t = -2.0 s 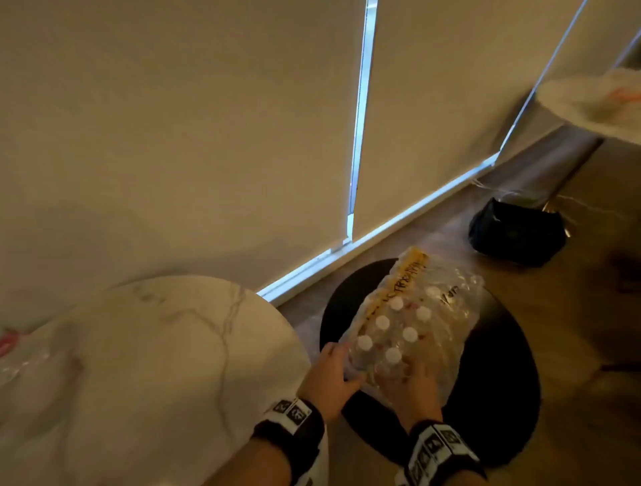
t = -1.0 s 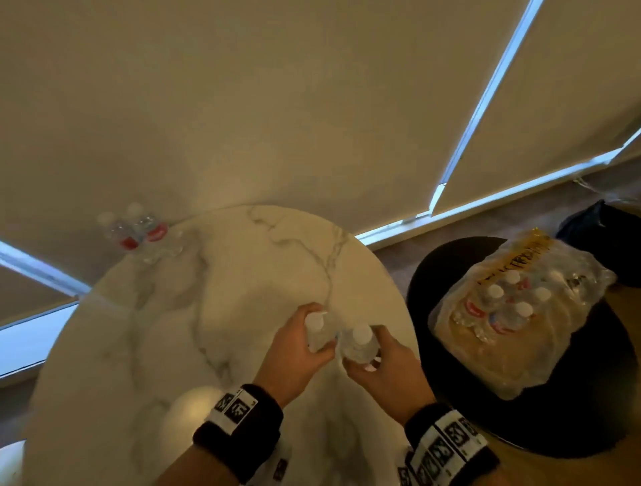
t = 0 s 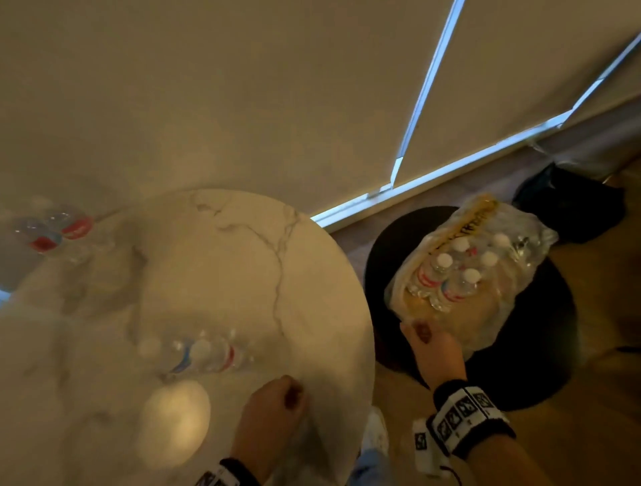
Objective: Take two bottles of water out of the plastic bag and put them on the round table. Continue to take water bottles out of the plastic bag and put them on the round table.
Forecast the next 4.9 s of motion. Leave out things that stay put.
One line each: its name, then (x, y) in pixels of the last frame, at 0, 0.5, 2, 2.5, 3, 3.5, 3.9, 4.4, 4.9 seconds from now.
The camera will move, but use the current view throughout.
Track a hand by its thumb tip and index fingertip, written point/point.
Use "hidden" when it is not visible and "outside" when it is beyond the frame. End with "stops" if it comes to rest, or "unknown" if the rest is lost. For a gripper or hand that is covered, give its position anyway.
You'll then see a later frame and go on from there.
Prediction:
small clear water bottle: (431, 275) (435, 271) (167, 404) stops
small clear water bottle: (457, 288) (459, 286) (214, 389) stops
small clear water bottle: (454, 253) (454, 253) (454, 253) (454, 253) (451, 260) (349, 354) (186, 471) (189, 455) (189, 455)
small clear water bottle: (481, 266) (481, 266) (481, 266) (480, 268) (475, 274) (391, 353) (244, 431) (236, 429) (236, 429)
small clear water bottle: (496, 246) (496, 246) (496, 246) (496, 246) (496, 246) (496, 246) (496, 246) (496, 246) (482, 260)
left hand: (310, 398)/(306, 398) (459, 271)/(446, 247) (231, 454)/(214, 463) (451, 288)/(441, 280) (474, 267)/(454, 240) (374, 374)/(353, 338) (213, 477)/(190, 451) outside (457, 282)/(451, 282)
right hand: (403, 326)/(410, 331) (450, 282)/(467, 280) (280, 403)/(294, 385) (461, 267)/(476, 265) (461, 274)/(475, 265) (372, 378)/(381, 341) (218, 478)/(240, 423) (334, 404)/(339, 389) (476, 250)/(477, 255)

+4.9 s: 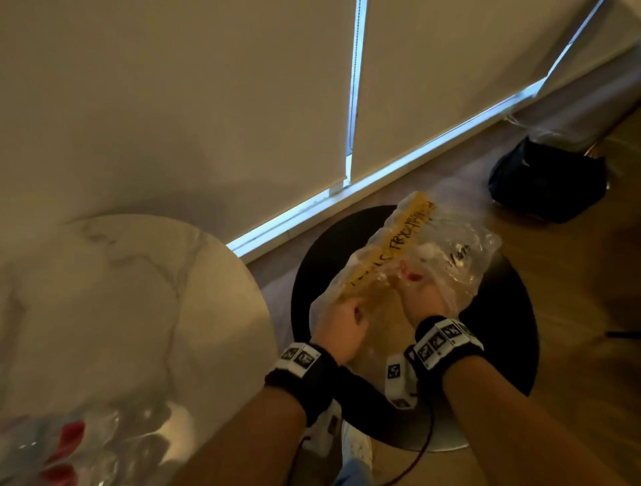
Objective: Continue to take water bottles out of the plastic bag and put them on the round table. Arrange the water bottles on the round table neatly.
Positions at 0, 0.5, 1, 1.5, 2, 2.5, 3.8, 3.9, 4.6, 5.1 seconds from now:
small clear water bottle: (60, 439) (60, 439) (60, 439) (60, 439) (60, 439) (60, 439) (27, 263) (17, 258) outside outside
small clear water bottle: (380, 272) (392, 267) (371, 325) (183, 433) (156, 433) (156, 438) stops
small clear water bottle: (414, 271) (402, 311) (422, 349) (222, 411) (187, 400) stops
left hand: (369, 309)/(369, 306) (410, 257)/(394, 256) (394, 344)/(377, 291) (210, 445)/(175, 412) (177, 446)/(135, 413) outside outside outside outside outside
right hand: (391, 267)/(399, 270) (390, 328)/(394, 293) (405, 367)/(415, 323) (204, 441)/(217, 392) (173, 442)/(181, 372) (0, 467)/(36, 412) outside outside outside outside

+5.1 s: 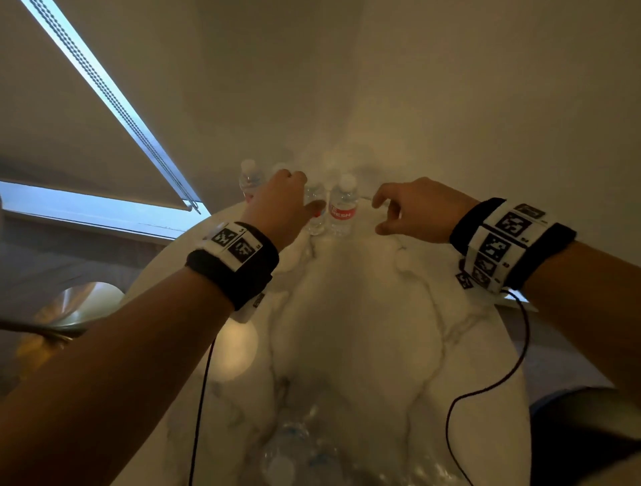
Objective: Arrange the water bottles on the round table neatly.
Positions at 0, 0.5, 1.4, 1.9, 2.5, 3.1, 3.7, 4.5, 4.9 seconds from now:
small clear water bottle: (288, 471) (288, 471) (288, 471) (288, 471) (288, 471) (288, 471) (288, 418) (309, 233) (310, 234)
small clear water bottle: outside outside outside outside outside outside (336, 429) (337, 234) (339, 237)
small clear water bottle: outside outside (370, 373) (250, 231) (256, 219) (252, 210) stops
small clear water bottle: outside outside (421, 370) (286, 233) (275, 219) (277, 227) stops
left hand: (324, 202)/(304, 186) outside/(459, 464) (389, 393)/(375, 356) (243, 216)/(244, 200) (253, 203)/(244, 187) (287, 446)/(287, 424) (291, 433)/(296, 400) (319, 217)/(312, 208) (320, 215)/(308, 204)
right hand: (375, 229)/(375, 207) outside/(489, 476) (428, 386)/(422, 359) (277, 221)/(279, 209) (271, 222)/(273, 190) outside/(321, 454) (331, 453)/(330, 419) (339, 221)/(335, 209) (337, 221)/(341, 209)

